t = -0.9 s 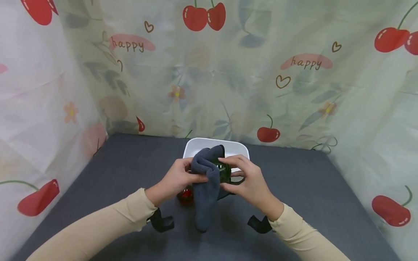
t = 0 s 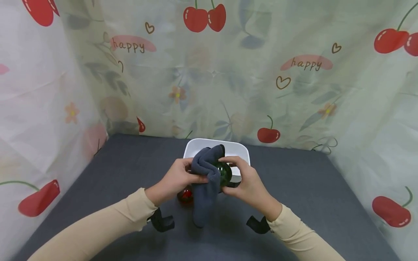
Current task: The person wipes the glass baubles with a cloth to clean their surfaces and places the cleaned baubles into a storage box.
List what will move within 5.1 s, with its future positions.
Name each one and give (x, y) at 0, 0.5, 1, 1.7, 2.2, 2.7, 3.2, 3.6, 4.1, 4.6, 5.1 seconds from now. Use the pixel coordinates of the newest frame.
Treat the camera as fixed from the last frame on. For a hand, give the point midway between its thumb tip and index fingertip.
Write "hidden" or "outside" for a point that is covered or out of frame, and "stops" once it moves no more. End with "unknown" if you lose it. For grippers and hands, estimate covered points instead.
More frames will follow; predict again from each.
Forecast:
dark blue-gray cloth: (206, 181) (209, 181) (210, 182) (208, 183) (205, 176) (191, 168) (173, 167) (170, 167) (170, 167) (168, 163) (159, 158)
green glass ball: (224, 173) (226, 173) (225, 177) (227, 177) (227, 172) (236, 153) (231, 159) (225, 166) (224, 167) (214, 169) (214, 169)
left hand: (210, 173) (211, 173) (212, 175) (211, 175) (207, 170) (189, 163) (171, 162) (168, 162) (168, 162) (165, 159) (156, 154)
right hand: (220, 173) (220, 173) (220, 175) (221, 177) (224, 170) (233, 153) (230, 158) (225, 165) (224, 162) (222, 155) (200, 175)

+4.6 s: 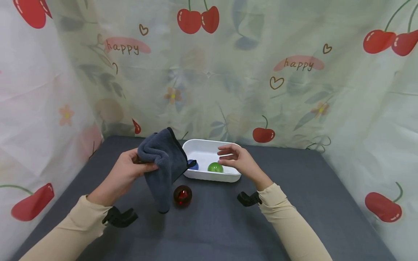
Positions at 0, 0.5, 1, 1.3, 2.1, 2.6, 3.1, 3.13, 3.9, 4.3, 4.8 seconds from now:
dark blue-gray cloth: (163, 164) (154, 159) (153, 161) (154, 162) (184, 166) (200, 174) (198, 175) (197, 175) (204, 178) stops
dark red glass ball: (182, 196) (182, 196) (182, 196) (183, 195) (210, 165) (212, 168) (215, 171) (215, 170) (218, 172) (216, 171) (218, 174)
left hand: (160, 160) (151, 155) (150, 159) (151, 159) (183, 161) (201, 167) (202, 167) (201, 166) (206, 170) stops
right hand: (218, 155) (195, 175) (182, 190) (182, 192) (210, 163) (210, 167) (212, 170) (212, 170) (213, 172) (214, 170) (213, 175)

